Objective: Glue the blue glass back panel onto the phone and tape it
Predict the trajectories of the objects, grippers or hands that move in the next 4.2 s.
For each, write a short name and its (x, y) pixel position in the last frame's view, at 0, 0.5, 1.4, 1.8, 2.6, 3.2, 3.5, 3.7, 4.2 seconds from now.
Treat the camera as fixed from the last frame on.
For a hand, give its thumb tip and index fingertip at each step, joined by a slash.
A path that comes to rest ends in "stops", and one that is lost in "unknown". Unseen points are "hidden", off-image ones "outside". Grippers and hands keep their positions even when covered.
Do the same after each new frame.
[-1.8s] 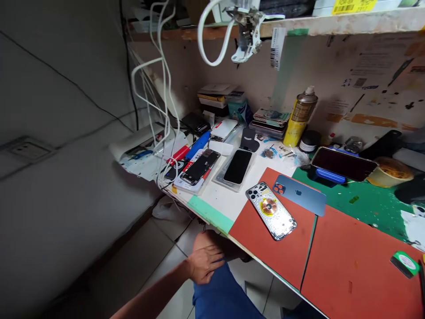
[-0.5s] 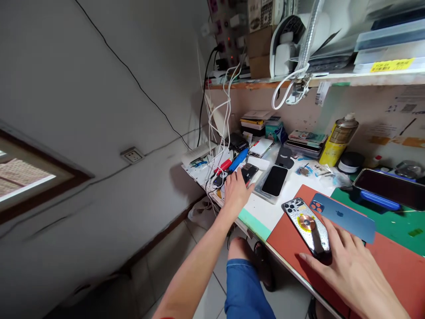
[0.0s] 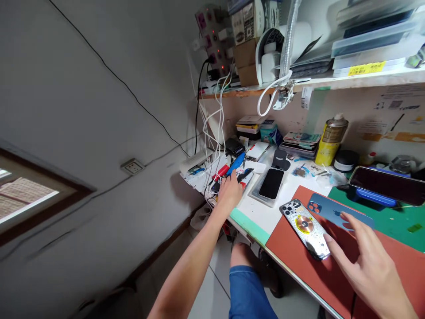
black phone display assembly: (244, 175) (259, 212) (310, 235) (312, 239) (307, 248) (313, 253) (286, 201) (273, 177) (257, 149)
left hand: (245, 181)/(238, 172) (248, 209)/(267, 212) (305, 253)/(293, 218) (314, 258)/(295, 224) (313, 249)/(304, 235) (314, 235)/(301, 246) (282, 188)/(276, 196) unknown
right hand: (329, 237)/(338, 215) (331, 237)/(335, 220) (337, 241)/(318, 229) (339, 231)/(325, 243) (316, 251)/(304, 228) (326, 250)/(311, 230) (338, 238)/(318, 228) (341, 236)/(321, 229) (338, 235)/(316, 231)

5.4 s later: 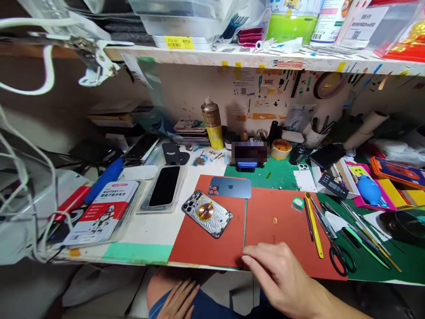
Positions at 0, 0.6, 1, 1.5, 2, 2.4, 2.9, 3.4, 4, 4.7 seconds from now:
phone body with exposed copper coil: (207, 214) (207, 214) (208, 215) (215, 223) stops
left hand: (190, 304)/(202, 286) (190, 300)/(199, 283) (165, 299)/(182, 271) (184, 225)/(201, 206) (192, 225)/(205, 209) (192, 225)/(205, 206) (193, 225)/(205, 207) (194, 226)/(206, 208) (191, 226)/(205, 208) (190, 224)/(203, 204)
right hand: (249, 258)/(250, 278) (212, 245)/(230, 205) (215, 235)/(224, 202) (222, 253)/(240, 216) (231, 252)/(243, 222) (232, 246)/(242, 221) (233, 246)/(242, 221) (231, 247)/(245, 221) stops

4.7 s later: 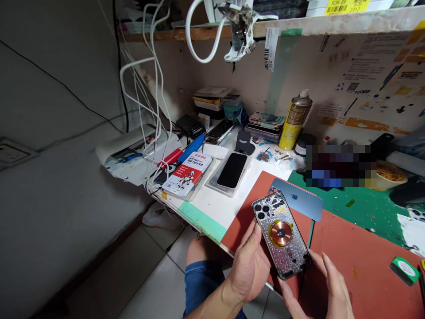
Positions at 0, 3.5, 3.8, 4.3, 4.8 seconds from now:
phone body with exposed copper coil: (281, 235) (288, 244) (291, 248) stops
metal tweezers: hidden (415, 281) (343, 229) (328, 221) (327, 220)
left hand: (261, 220)/(271, 203) (273, 222)/(286, 215) (275, 225)/(290, 218) (276, 228)/(290, 217) (277, 229)/(290, 218)
right hand: (292, 267)/(330, 253) (416, 281)/(407, 271) (337, 231)/(341, 224) (321, 221)/(326, 224) (319, 221)/(324, 224)

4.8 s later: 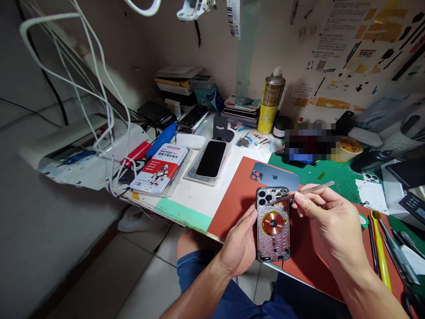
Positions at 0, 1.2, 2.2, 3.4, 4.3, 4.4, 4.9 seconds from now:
metal tweezers: (301, 192) (305, 195) (312, 198) (303, 198) stops
right hand: (295, 194)/(299, 196) (300, 197)/(305, 192) (308, 200)/(312, 200) (297, 198)/(301, 196) stops

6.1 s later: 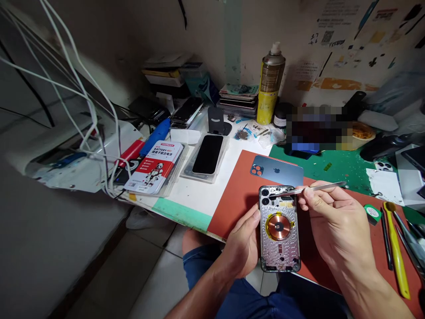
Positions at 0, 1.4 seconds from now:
metal tweezers: (307, 190) (397, 217)
left hand: (264, 207)/(274, 198) (257, 206)/(261, 196)
right hand: (305, 189)/(309, 188) (391, 219)/(401, 221)

